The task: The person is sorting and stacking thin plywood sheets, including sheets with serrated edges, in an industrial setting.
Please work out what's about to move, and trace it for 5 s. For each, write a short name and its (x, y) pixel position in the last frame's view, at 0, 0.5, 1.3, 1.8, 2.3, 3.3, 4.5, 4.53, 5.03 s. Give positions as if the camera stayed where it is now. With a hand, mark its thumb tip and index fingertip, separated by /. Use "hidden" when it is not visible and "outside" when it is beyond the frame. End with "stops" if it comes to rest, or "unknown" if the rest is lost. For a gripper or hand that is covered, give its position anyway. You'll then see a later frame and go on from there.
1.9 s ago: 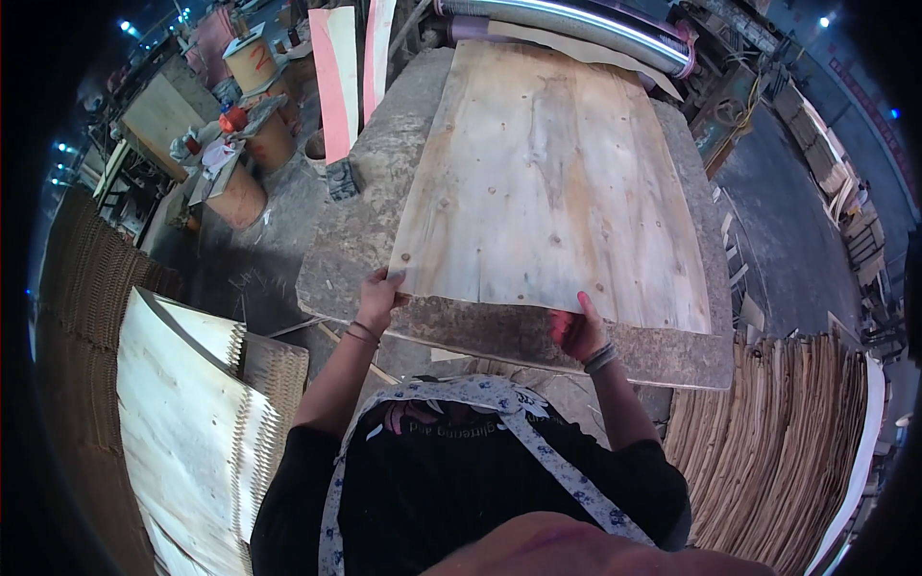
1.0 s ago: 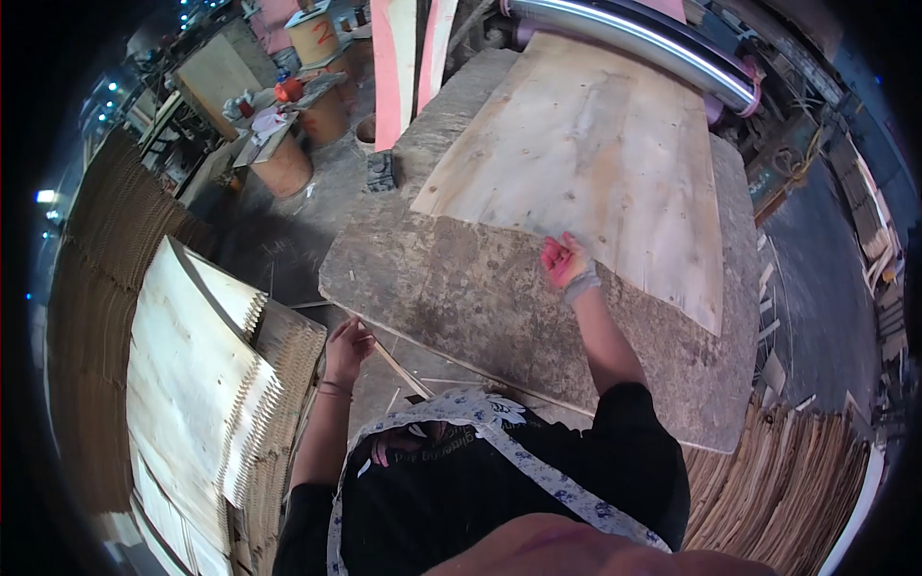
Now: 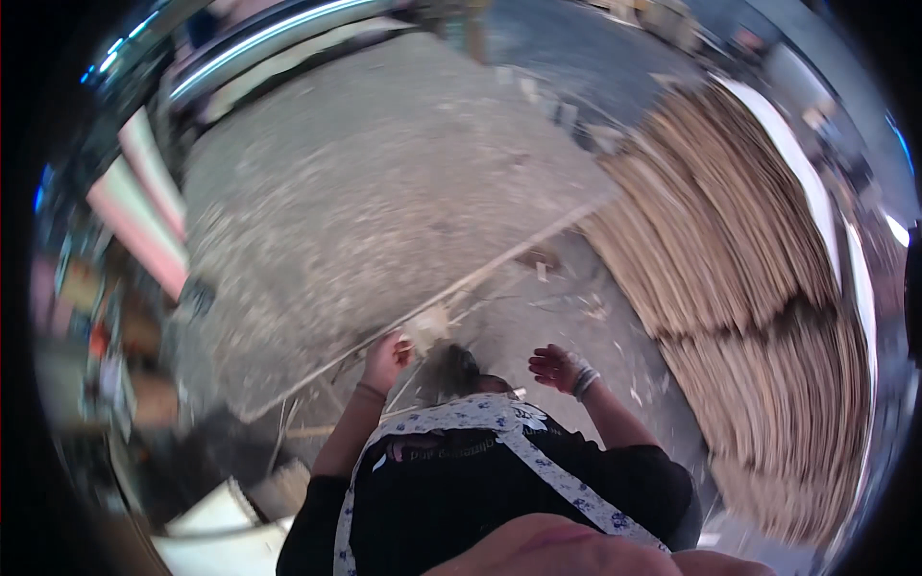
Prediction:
left hand: (398, 329)/(403, 332) (517, 318)/(518, 318) (706, 306)/(704, 310) (787, 283)/(787, 287) (832, 300)/(833, 300) (850, 309)/(855, 308) (838, 311)/(847, 309) (832, 312)/(841, 310) (632, 340)/(627, 338)
right hand: (550, 343)/(536, 350) (624, 387)/(607, 384) (821, 381)/(822, 375) (868, 327)/(879, 330) (855, 319)/(869, 310) (861, 327)/(867, 322) (859, 323)/(864, 324) (859, 324)/(864, 326) (836, 274)/(843, 266)

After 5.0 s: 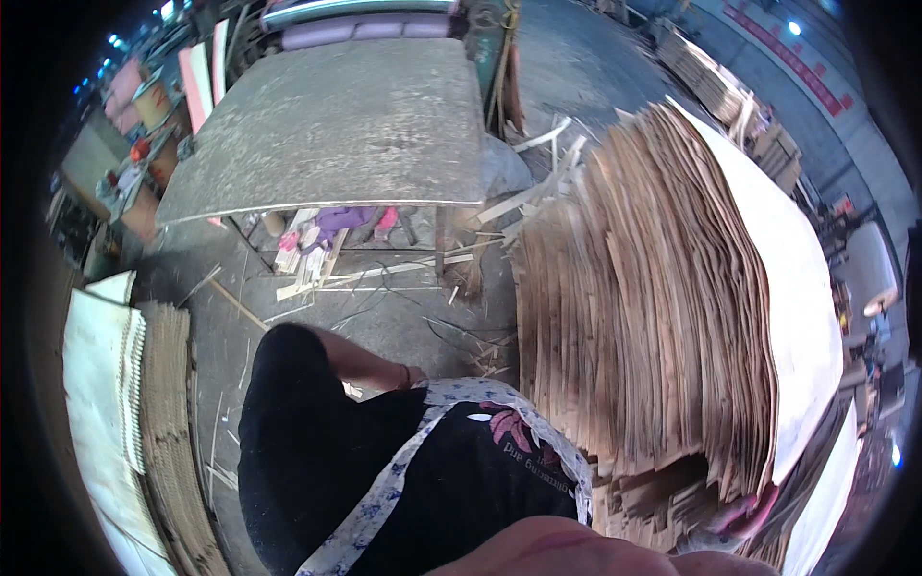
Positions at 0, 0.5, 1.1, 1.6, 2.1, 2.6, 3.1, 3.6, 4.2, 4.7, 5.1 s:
left hand: (431, 384)/(433, 380) (381, 377)/(383, 377) (322, 195)/(301, 207) (314, 201)/(289, 215) (315, 199)/(289, 212) (338, 249)/(314, 241) (379, 485)/(381, 486) (275, 521)/(276, 521) (238, 566)/(243, 564) (134, 482)/(141, 487) (134, 473)/(145, 477)
right hand: (753, 497)/(779, 490) (652, 248)/(659, 227) (514, 211)/(519, 199) (456, 166)/(471, 151) (458, 166)/(473, 153) (465, 173)/(479, 161) (412, 287)/(417, 276) (252, 371)/(260, 367) (163, 393)/(172, 389) (146, 308)/(159, 304) (143, 308)/(155, 312)

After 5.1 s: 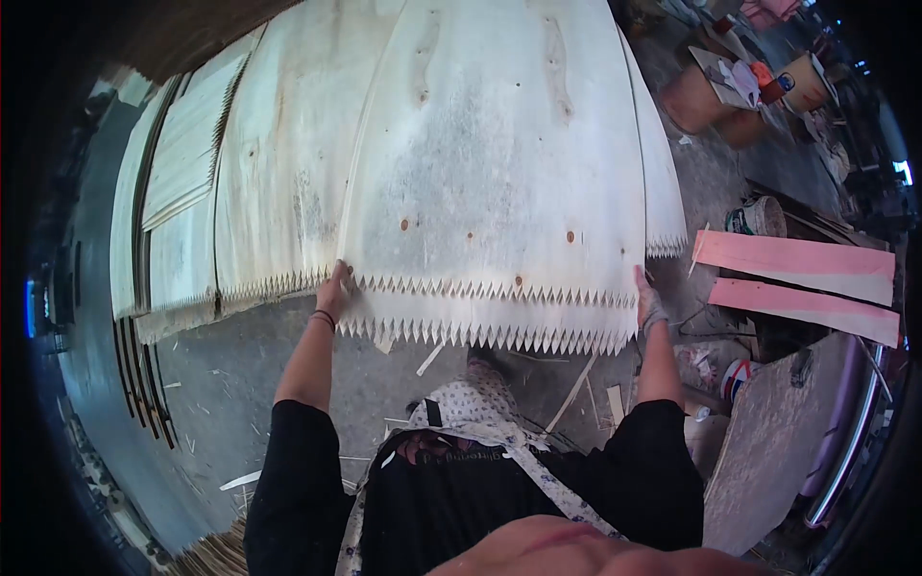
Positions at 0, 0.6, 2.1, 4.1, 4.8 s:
bundle of pale serrated plywood sheets with two long marks: (493, 158) (486, 258) (559, 387) (728, 507) (728, 509)
left hand: (339, 265)/(346, 279) (344, 373)/(351, 377) (404, 446)/(405, 435) (589, 510)/(596, 495) (547, 493)/(546, 480)
right hand: (635, 269)/(625, 272) (620, 390)/(628, 387) (606, 450)/(613, 439) (658, 533)/(663, 525) (667, 547)/(665, 537)

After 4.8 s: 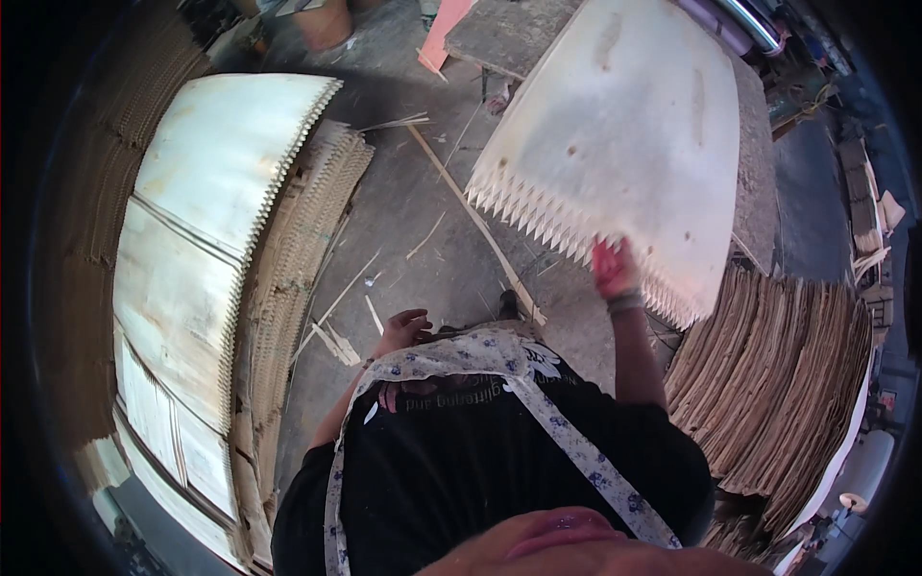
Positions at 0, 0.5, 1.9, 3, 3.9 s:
bundle of pale serrated plywood sheets with two long marks: (627, 147) (641, 138) (652, 65) hidden hidden
left hand: (423, 315)/(425, 310) (466, 204)/(451, 187) (441, 300)/(434, 290) (403, 520)/(402, 518) outside
right hand: (632, 241)/(620, 237) (629, 280)/(607, 266) (545, 238)/(540, 253) (203, 468)/(219, 470) (184, 546)/(193, 546)

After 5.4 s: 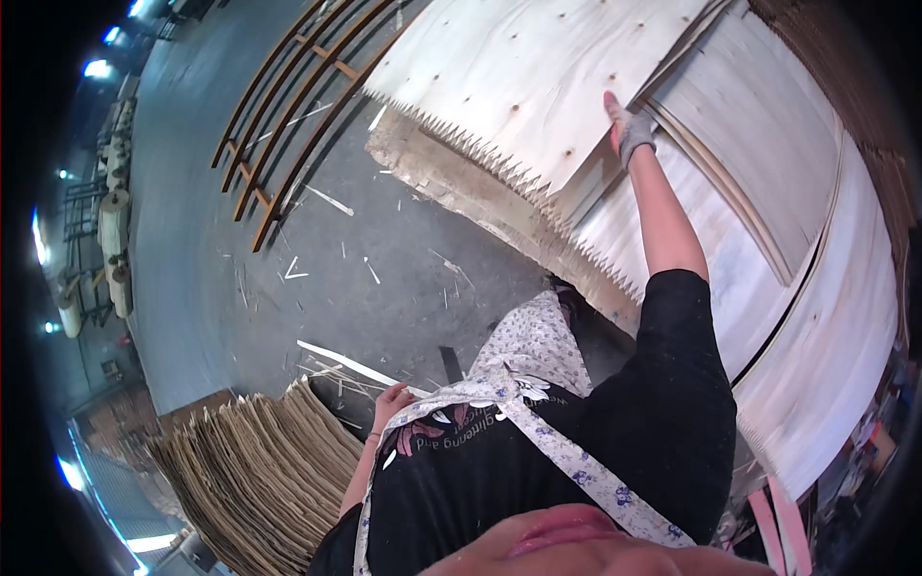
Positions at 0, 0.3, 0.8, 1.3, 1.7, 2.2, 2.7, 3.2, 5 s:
knotty serrated plywood sheet: (533, 65) (528, 72) (533, 65) (540, 63) (554, 72) (573, 236) (578, 189) (590, 174) outside
left hand: (405, 388)/(406, 381) (436, 312)/(439, 307) (491, 187)/(493, 191) (478, 155)/(495, 159) (516, 162)/(525, 164) (490, 355)/(496, 364) (386, 209)/(393, 215) (423, 167)/(437, 181) (509, 40)/(514, 45)
right hand: (606, 99)/(609, 107) (607, 139)/(614, 145) (590, 108)/(584, 126) (577, 114)/(573, 129) (609, 115)/(603, 121) (673, 335)/(663, 324) (695, 286)/(692, 282) (701, 258)/(715, 265) (817, 198)/(813, 232)

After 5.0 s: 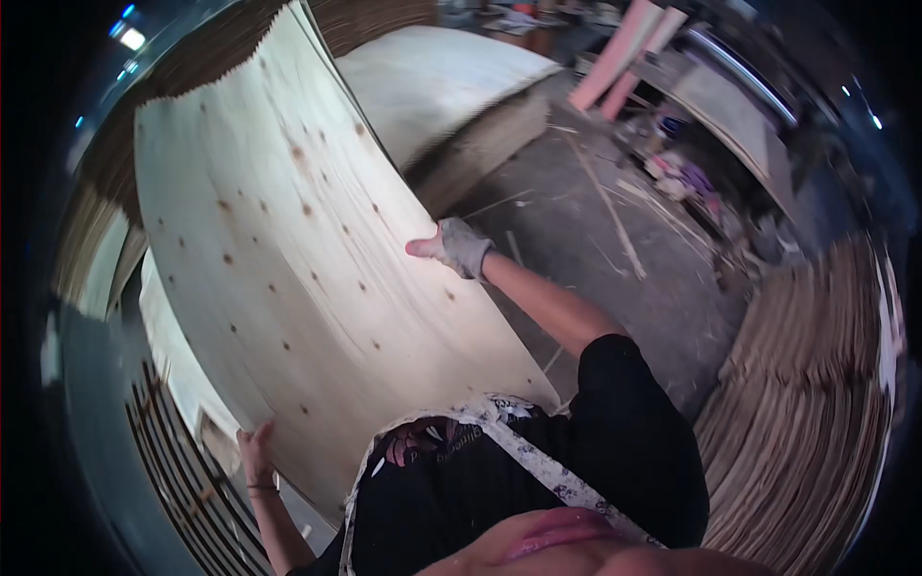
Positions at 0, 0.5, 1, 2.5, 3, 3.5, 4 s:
knotty serrated plywood sheet: (305, 274) (760, 237) (690, 152) (534, 368) hidden hidden hidden
left hand: (312, 436)/(307, 427) (509, 218)/(507, 212) (584, 171)/(585, 169) (324, 508)/(328, 505) (338, 559)/(336, 555) outside/(297, 572) outside
right hand: (458, 279)/(472, 273) (697, 253)/(690, 252) (716, 268)/(719, 270) (263, 325)/(260, 295) (169, 491)/(164, 478) (122, 488)/(129, 481) (110, 465)/(121, 455)

